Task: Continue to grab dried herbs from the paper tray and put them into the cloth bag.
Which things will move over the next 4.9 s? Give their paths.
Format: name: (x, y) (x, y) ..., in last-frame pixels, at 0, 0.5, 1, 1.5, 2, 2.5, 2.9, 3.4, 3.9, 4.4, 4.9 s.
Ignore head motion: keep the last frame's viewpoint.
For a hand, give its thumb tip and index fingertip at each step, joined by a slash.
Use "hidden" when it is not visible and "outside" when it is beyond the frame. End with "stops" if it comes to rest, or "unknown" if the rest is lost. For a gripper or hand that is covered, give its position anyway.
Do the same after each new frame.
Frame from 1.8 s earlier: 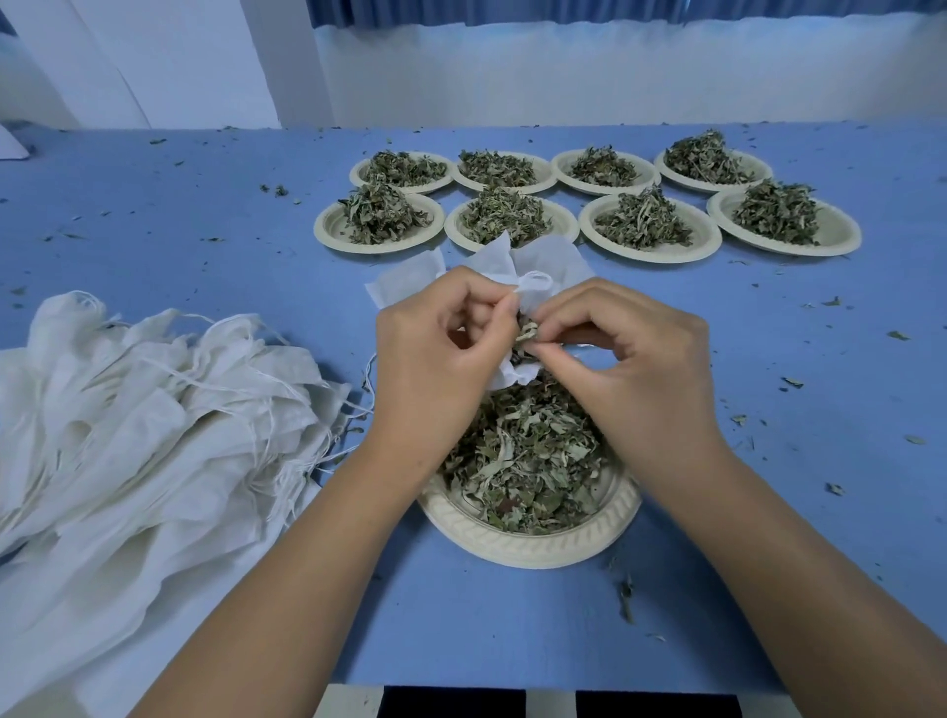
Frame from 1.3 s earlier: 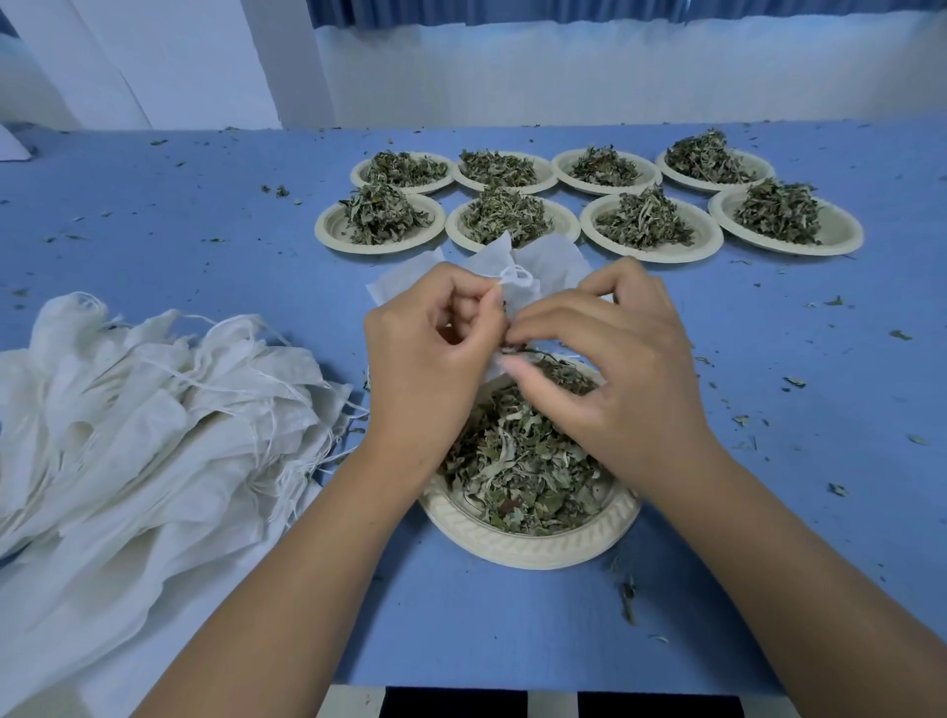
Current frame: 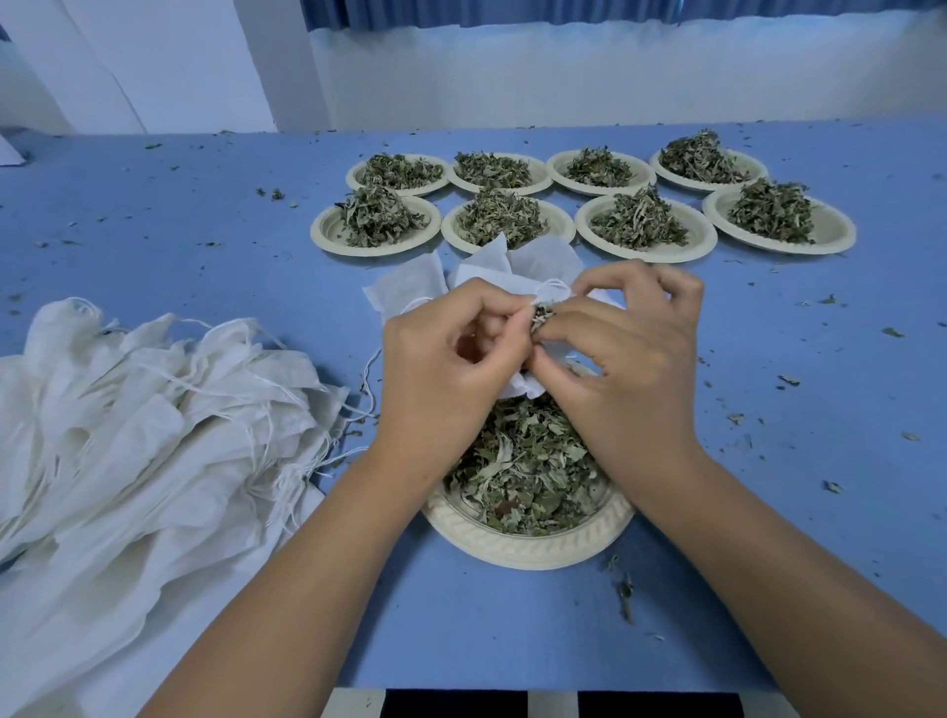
white cloth drawstring bag: (533, 333) (518, 318) (530, 332) (406, 247) (451, 299) (497, 324) (515, 331) (518, 366) (491, 325) (500, 321) (515, 329)
pinch of dried herbs: (540, 317) (513, 347) hidden hidden hidden hidden hidden hidden hidden hidden hidden
pinch of dried herbs: hidden hidden hidden (496, 452) (510, 414) (512, 372) (524, 342) hidden hidden hidden hidden
left hand: (519, 311)/(529, 308) (497, 292)/(506, 297) (517, 306)/(525, 311) (347, 224)/(360, 235) (424, 274)/(434, 282) (481, 319)/(485, 324) (509, 308)/(514, 319) (512, 322)/(514, 328) (480, 287)/(485, 299) (484, 287)/(489, 299) (505, 293)/(508, 300)
right hand: (535, 312)/(535, 335) (525, 327)/(541, 289) (529, 314)/(531, 335) (476, 490)/(454, 448) (494, 447)/(475, 405) (516, 368)/(503, 326) (544, 334)/(523, 316) (519, 346)/(514, 358) (486, 377)/(479, 345) (495, 362)/(505, 336) (492, 400)/(474, 377)

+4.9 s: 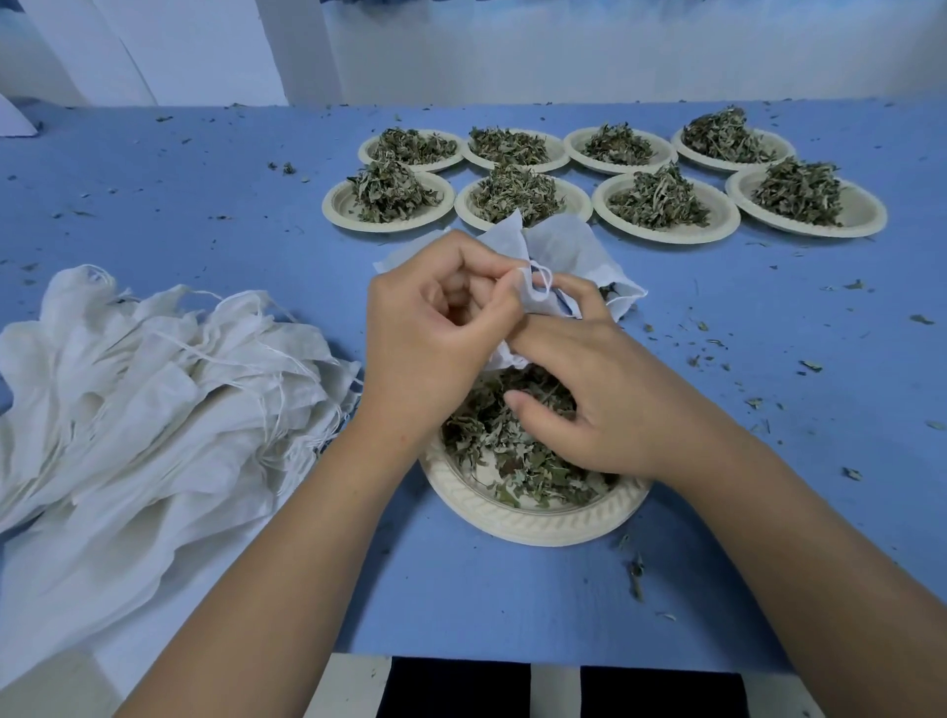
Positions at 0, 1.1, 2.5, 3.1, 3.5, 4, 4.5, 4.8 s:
white cloth drawstring bag: (533, 303) (478, 285) (525, 310) (513, 303) (531, 325) (515, 301) (522, 307) (488, 291)
pinch of dried herbs: hidden (532, 390) (525, 330) (518, 309) hidden hidden hidden hidden
left hand: (525, 266)/(527, 273) (458, 257)/(459, 268) (510, 275)/(516, 286) (494, 265)/(503, 267) (523, 284)/(533, 287) (499, 258)/(508, 265) (511, 266)/(520, 271) (460, 242)/(471, 250)
right hand: (507, 376)/(489, 353) (523, 419)/(508, 386) (536, 319)/(525, 317) (541, 324)/(523, 313) (534, 332)/(525, 329) (568, 294)/(529, 309) (525, 337)/(517, 335) (530, 313)/(555, 308)

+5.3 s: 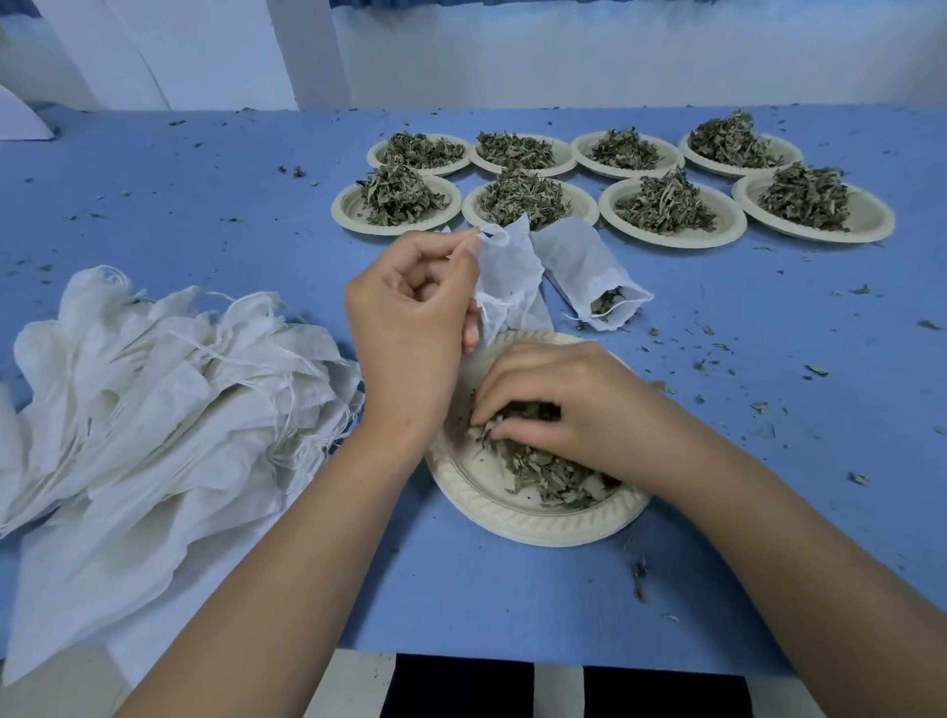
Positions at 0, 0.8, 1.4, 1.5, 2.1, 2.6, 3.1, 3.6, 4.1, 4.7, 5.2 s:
white cloth drawstring bag: (493, 284) (529, 317) (529, 325) (533, 328) (547, 308) (531, 303) (514, 294) (509, 292) (510, 294) (521, 300) (534, 314)
pinch of dried herbs: (500, 426) (536, 311) (536, 320) (542, 321) hidden hidden hidden hidden hidden hidden hidden
clump of dried herbs: hidden hidden hidden hidden hidden hidden hidden hidden (540, 419) (570, 308) (557, 329)
left hand: (466, 243)/(478, 252) (524, 269)/(532, 275) (522, 276)/(530, 281) (528, 281)/(535, 285) (536, 281)/(543, 290) (520, 267)/(529, 277) (490, 254)/(501, 265) (484, 250)/(494, 263) (490, 253)/(499, 267) (508, 263)/(518, 274) (521, 275)/(530, 282)
right hand: (487, 431)/(477, 420) (537, 322)/(539, 305) (548, 314)/(543, 304) (551, 310)/(542, 303) (505, 384)/(502, 372) (548, 326)/(528, 336) (604, 283)/(569, 331) (527, 459)/(494, 389) (530, 452)/(501, 412) (566, 327)/(581, 309) (552, 343)/(542, 292)

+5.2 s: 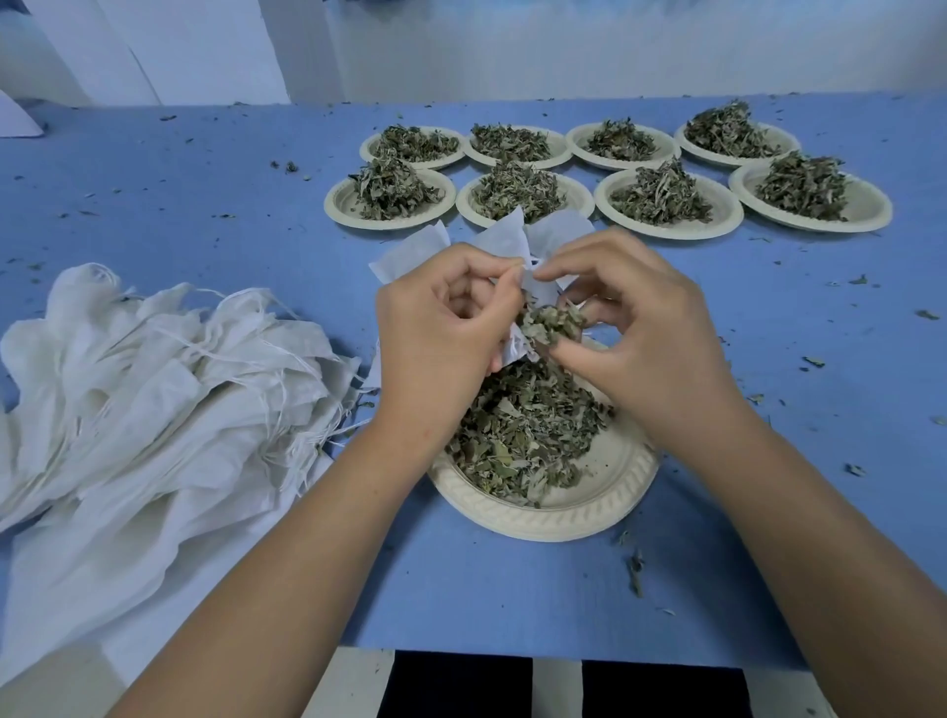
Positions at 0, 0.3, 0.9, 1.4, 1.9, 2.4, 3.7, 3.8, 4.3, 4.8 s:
white cloth drawstring bag: (525, 308) (531, 330) (525, 310) (520, 302) (501, 288) (500, 288) (516, 306) (520, 308) (516, 307) (513, 297)
clump of dried herbs: hidden hidden hidden hidden (517, 445) (515, 447) (569, 284) (559, 289) (531, 311) (516, 306)
left hand: (512, 268)/(521, 275) (531, 279)/(539, 281) (514, 265)/(523, 273) (513, 256)/(522, 263) (474, 242)/(485, 256) (478, 241)/(488, 256) (512, 261)/(521, 270) (515, 262)/(524, 271) (506, 260)/(517, 267) (486, 248)/(497, 258)
right hand: (544, 336)/(533, 285) (553, 330)/(524, 315) (546, 304)/(551, 301) (535, 310)/(511, 342) (499, 492)/(477, 434) (504, 465)/(479, 460) (564, 280)/(589, 253) (554, 293)/(571, 268) (525, 324)/(526, 289) (579, 298)/(547, 286)

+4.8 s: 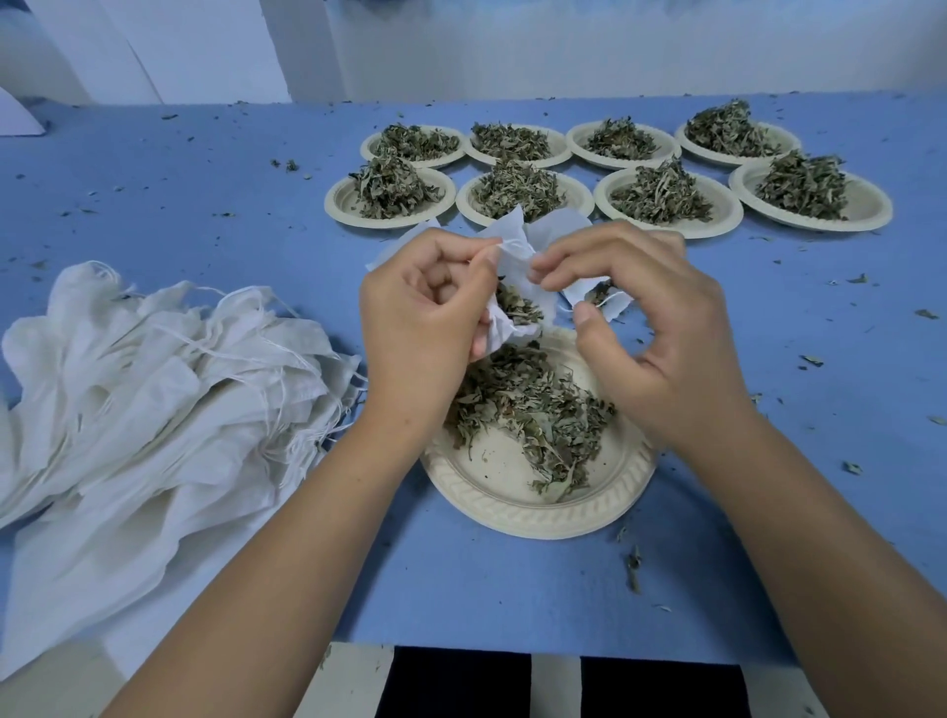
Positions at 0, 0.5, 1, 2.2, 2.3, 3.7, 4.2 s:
white cloth drawstring bag: (513, 296) (511, 295) (526, 301) (512, 303) (515, 325) (530, 325) (527, 312)
left hand: (487, 247)/(497, 257) (485, 247)/(496, 260) (506, 265)/(514, 270) (502, 258)/(508, 272) (513, 265)/(518, 276) (526, 272)/(529, 282) (521, 271)/(526, 277)
right hand: (579, 296)/(547, 285) (514, 365)/(521, 302) (518, 339)/(490, 349) (559, 296)/(568, 254) (553, 290)/(569, 249) (530, 313)/(530, 310) (511, 359)/(506, 356)

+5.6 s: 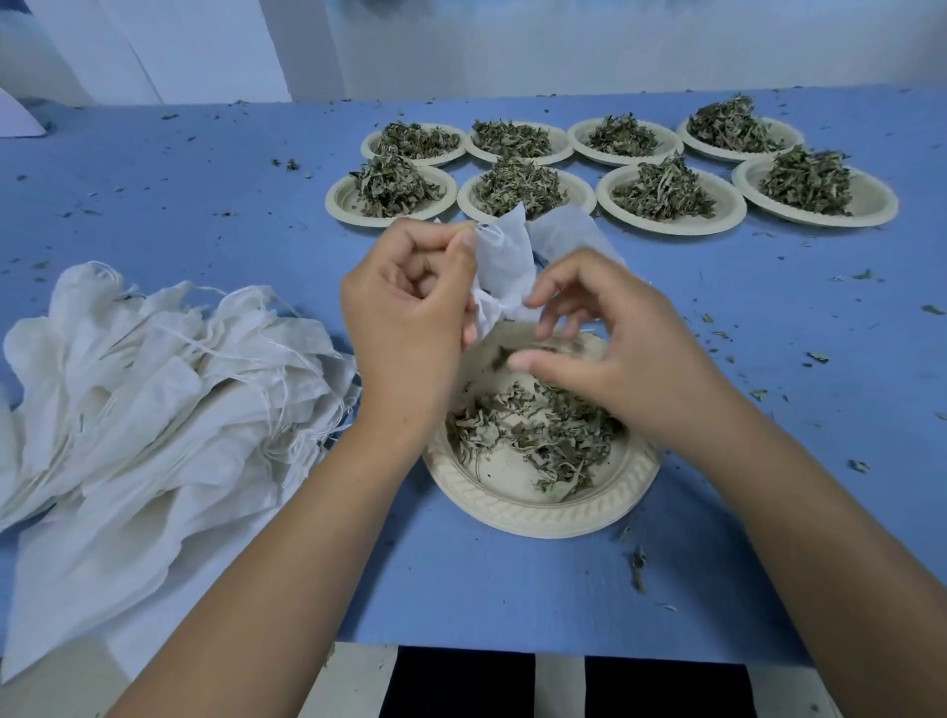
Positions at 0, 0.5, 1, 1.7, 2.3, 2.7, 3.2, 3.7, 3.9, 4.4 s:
white cloth drawstring bag: (494, 281) (499, 279) (498, 282) (513, 295) (501, 284) (503, 285) (524, 301) (507, 297) (516, 297) (526, 298)
pinch of dried herbs: hidden (508, 427) (509, 362) (516, 307) hidden hidden hidden hidden hidden hidden
pinch of dried herbs: hidden hidden hidden hidden (550, 417) (531, 424) (553, 307) (536, 324) (527, 326) (529, 311)
left hand: (460, 230)/(470, 249) (468, 235)/(478, 253) (467, 236)/(474, 256) (486, 247)/(497, 262) (470, 239)/(481, 260) (476, 242)/(483, 260) (511, 260)/(521, 274) (493, 252)/(504, 268) (503, 255)/(511, 270) (502, 254)/(509, 268)
right hand: (501, 362)/(526, 314) (506, 423)/(492, 423) (519, 371)/(511, 364) (537, 312)/(514, 288) (534, 453)/(509, 416) (508, 438)/(498, 433) (552, 293)/(565, 269) (517, 373)/(515, 313) (530, 329)/(533, 314) (580, 288)/(537, 271)

